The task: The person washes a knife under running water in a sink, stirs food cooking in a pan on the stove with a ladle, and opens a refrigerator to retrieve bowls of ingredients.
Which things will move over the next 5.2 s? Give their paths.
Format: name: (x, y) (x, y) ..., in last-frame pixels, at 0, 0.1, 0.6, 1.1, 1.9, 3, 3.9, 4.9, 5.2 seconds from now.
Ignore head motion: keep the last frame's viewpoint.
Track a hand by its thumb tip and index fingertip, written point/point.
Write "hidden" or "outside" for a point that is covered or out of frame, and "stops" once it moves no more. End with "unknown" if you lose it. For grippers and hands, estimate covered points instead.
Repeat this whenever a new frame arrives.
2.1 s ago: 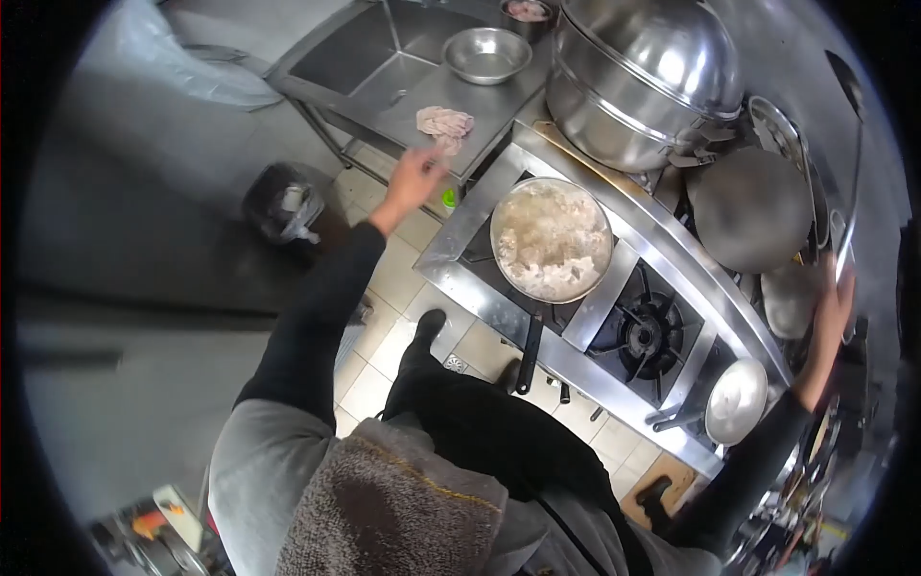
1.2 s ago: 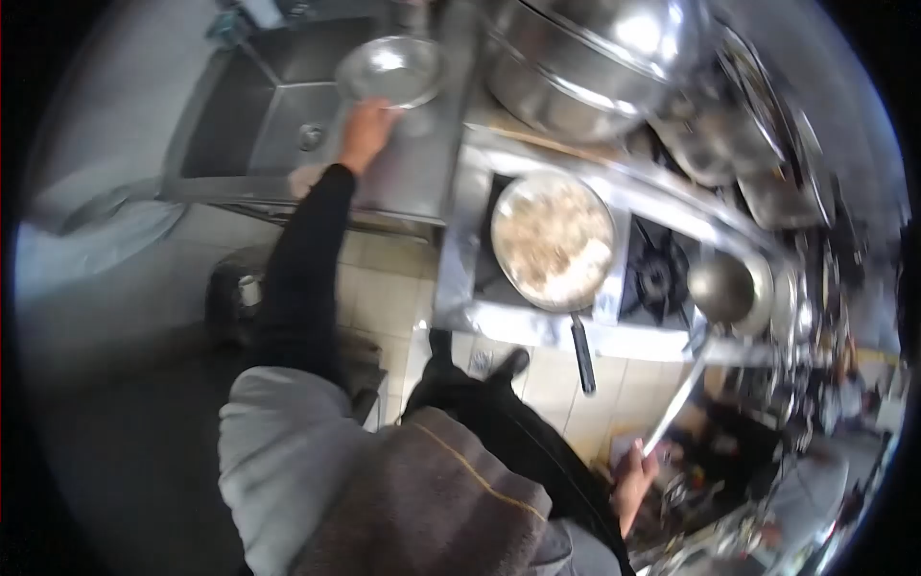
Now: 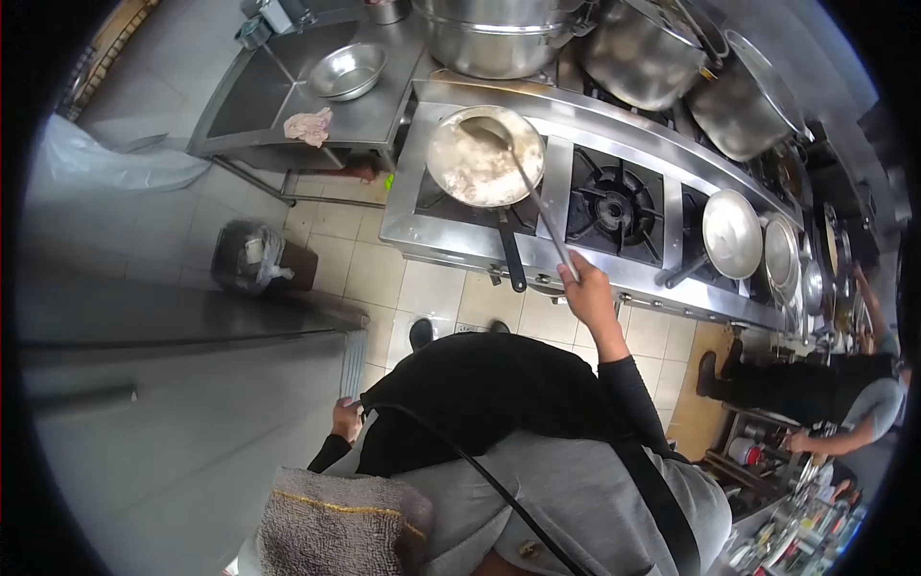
long-handled steel ladle: (528, 190) (516, 205) (532, 236) (554, 198) (508, 217) (520, 175) (514, 215) (549, 242) (566, 186)
left hand: (356, 396)/(351, 390) (351, 379)/(347, 372) (346, 356)/(338, 348) (348, 372)/(343, 363) (360, 393)/(354, 384) (352, 376)/(351, 371) (448, 298)/(453, 296) (516, 255)/(520, 264) (405, 347)/(406, 352)
right hand: (563, 269)/(569, 255) (552, 292)/(556, 279) (568, 306)/(578, 294) (578, 266)/(588, 253) (525, 229)/(516, 240) (532, 229)/(542, 213) (544, 295)/(549, 272) (586, 305)/(588, 285) (587, 248)/(591, 228)

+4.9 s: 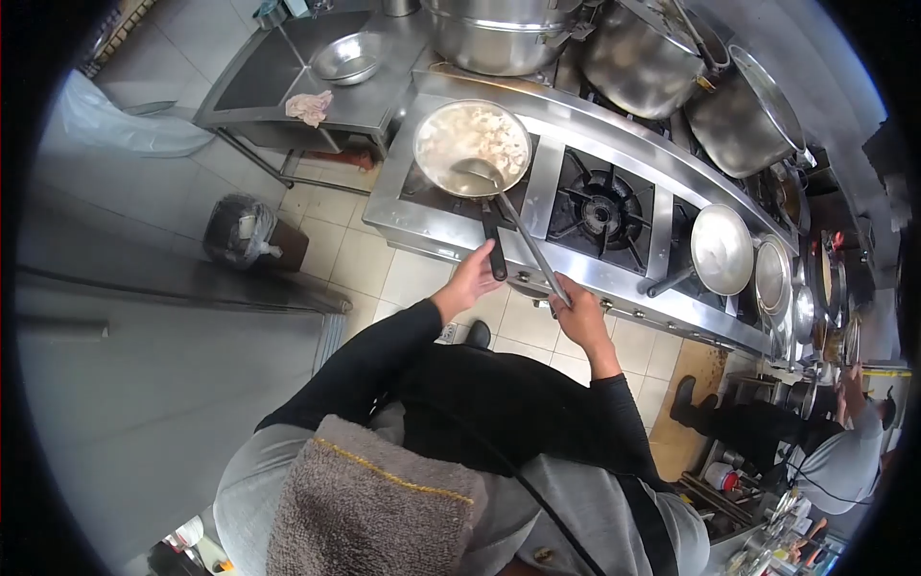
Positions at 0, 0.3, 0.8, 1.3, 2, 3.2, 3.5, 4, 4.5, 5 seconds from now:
long-handled steel ladle: (521, 230) (545, 177) (516, 209) (498, 207) (497, 185) (500, 215) stops
left hand: (490, 244)/(495, 255) (375, 329)/(375, 334) (358, 404)/(357, 399) (329, 381)/(330, 381) (352, 415)/(355, 417) (349, 409)/(356, 409) (355, 398)/(358, 401) (356, 400)/(357, 403) (354, 393)/(357, 393) (355, 389)/(356, 389)
right hand: (555, 299)/(559, 278) (561, 241)/(568, 222) (521, 246)/(520, 249) (511, 273)/(526, 247) (515, 234)/(521, 207) (481, 242)/(481, 258) (476, 243)/(480, 259) (476, 243)/(480, 259) (485, 254)/(472, 264) (553, 400)/(557, 404)

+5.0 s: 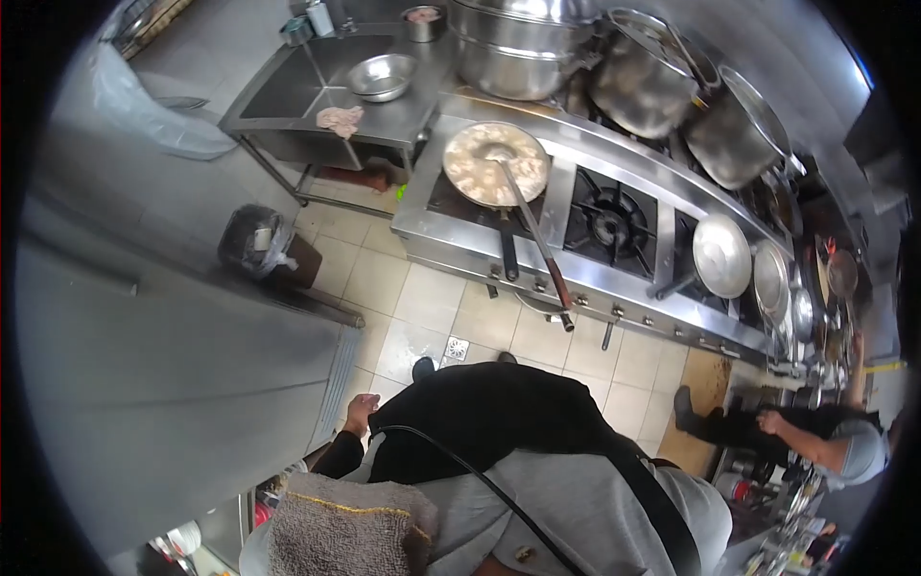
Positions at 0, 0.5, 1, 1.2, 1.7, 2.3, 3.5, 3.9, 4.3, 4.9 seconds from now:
long-handled steel ladle: (525, 212) (525, 212) (526, 212) (532, 200) (541, 191) (523, 220) (547, 238) (552, 214) (537, 189) (528, 207)
left hand: (375, 394)/(375, 395) (381, 382)/(380, 382) (379, 404)/(377, 415) (374, 404)/(377, 411) (375, 388)/(375, 389) (376, 407)/(374, 407) (504, 237)/(508, 255) (515, 240)/(512, 254) (514, 249)/(505, 252) (374, 424)/(366, 425)
right hand: (568, 408)/(573, 412) (592, 296)/(586, 305) (538, 271)/(548, 258) (551, 283)/(557, 276) (554, 244)/(562, 237) (561, 287)/(569, 273) (582, 313)/(586, 307) (574, 282)/(577, 280) (558, 252)/(566, 239) (556, 254)/(571, 244)

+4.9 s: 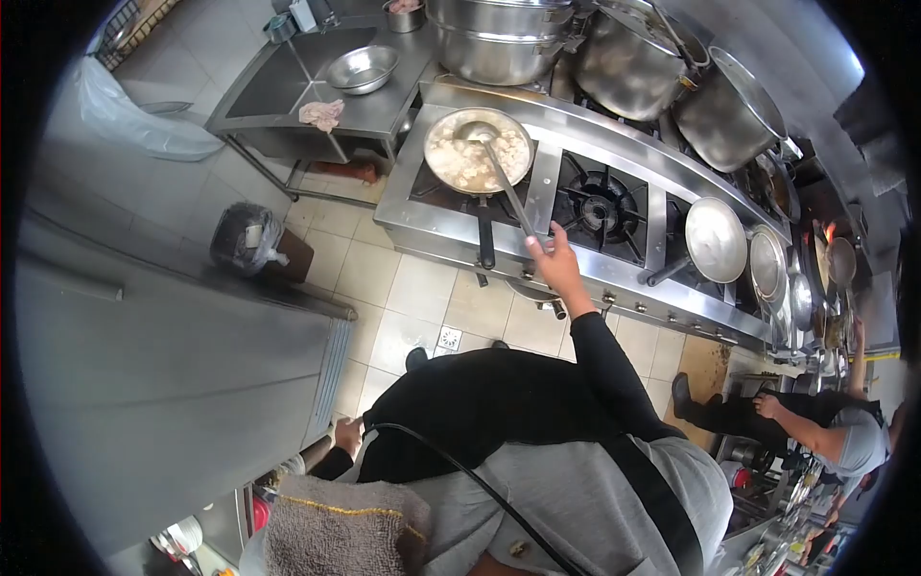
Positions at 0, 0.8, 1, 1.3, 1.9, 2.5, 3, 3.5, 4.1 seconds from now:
long-handled steel ladle: (511, 193) (513, 199) (513, 199) (513, 199) (506, 196) (533, 224) (544, 183) (510, 176) (510, 199)
left hand: (364, 417)/(357, 418) (376, 378)/(368, 374) (380, 369)/(375, 368) (382, 369)/(378, 367) (372, 383)/(370, 385) (368, 393)/(362, 399) (366, 395)/(369, 402) stops
right hand: (536, 240)/(553, 229) (546, 380)/(551, 379) (544, 365)/(549, 364) (540, 348)/(542, 353) (517, 245)/(528, 229) (556, 293)/(564, 280) (552, 237)/(562, 225) (521, 231)/(531, 212) (536, 239)/(557, 211)

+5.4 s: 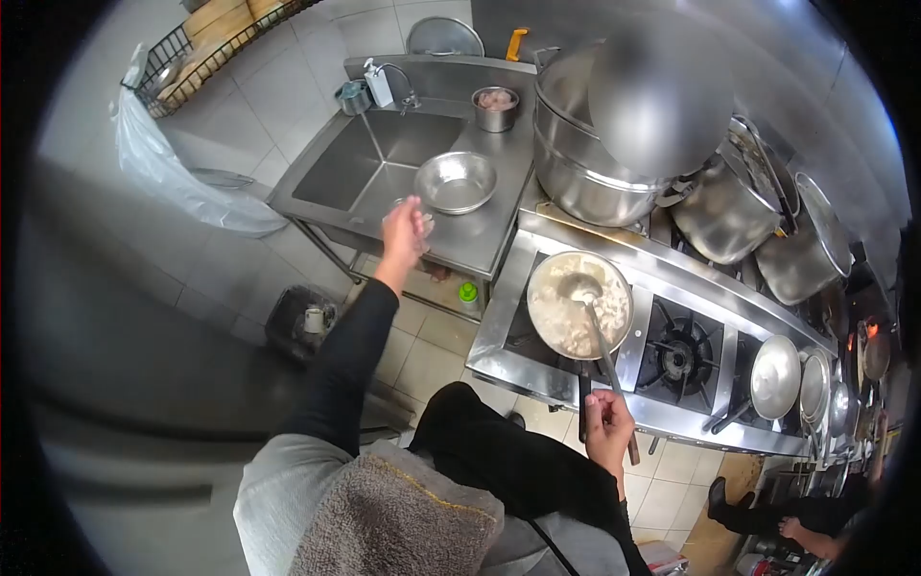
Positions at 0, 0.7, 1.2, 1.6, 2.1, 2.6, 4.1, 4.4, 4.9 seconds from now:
steel container of raw pink meat: (495, 108) (494, 103) (480, 106) (441, 134) (455, 442) (459, 515) (410, 559) (415, 570) (438, 573)
grey refrigerator door: (129, 446) (129, 446) (129, 446) (129, 446) (129, 446) (236, 474) outside stops
left hand: (412, 200)/(419, 204) (483, 101)/(482, 106) (469, 103)/(466, 103) (424, 159)/(422, 161) (438, 457)/(428, 460) (449, 529)/(444, 536) (422, 575)/outside outside outside
right hand: (591, 400)/(594, 398) (553, 328)/(554, 333) (549, 330)/(551, 333) (583, 356)/(586, 353) (394, 503)/(358, 474) (268, 490)/(259, 443) (381, 523)/(377, 517) (376, 518)/(376, 515) (436, 549)/(434, 545)

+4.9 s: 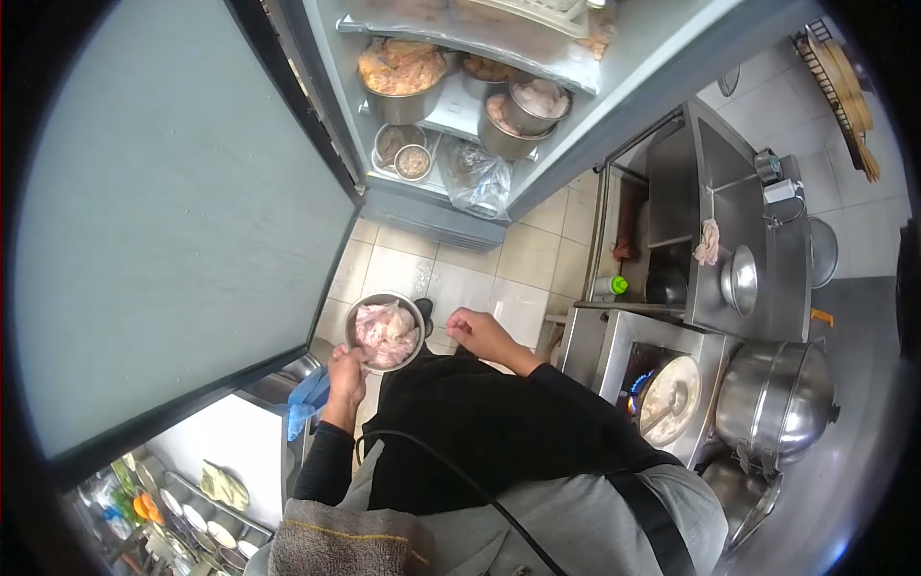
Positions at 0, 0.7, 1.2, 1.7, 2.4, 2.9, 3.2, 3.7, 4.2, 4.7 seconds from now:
steel container of raw pink meat: (386, 333) (411, 326) (413, 317) (398, 310) (396, 305) (392, 309) (392, 306) (448, 172) (477, 89) (477, 90)
small steel container of pale meat: (538, 102) (527, 101) (519, 107) (506, 109) (526, 76) (532, 53) (531, 53) (517, 68) hidden hidden
wide steel pot of raw meat: (508, 128) (508, 128) (508, 128) (508, 128) (509, 97) (519, 75) (520, 75) (525, 85) stops
left hand: (364, 354)/(355, 351) (391, 346)/(382, 344) (396, 329)/(387, 332) (382, 322)/(373, 324) (380, 318)/(370, 319) (376, 321)/(366, 321) (373, 319)/(367, 317) (423, 185)/(420, 176) (467, 91)/(467, 94) (348, 393)/(345, 386)
right hand: (450, 332)/(452, 328) (517, 139)/(539, 114) (520, 120)/(530, 121) (510, 134)/(536, 121) (508, 105)/(526, 103) (514, 82)/(535, 78) (519, 84)/(541, 73) (516, 118)/(529, 105) (508, 389)/(510, 382) (511, 364)/(510, 360)

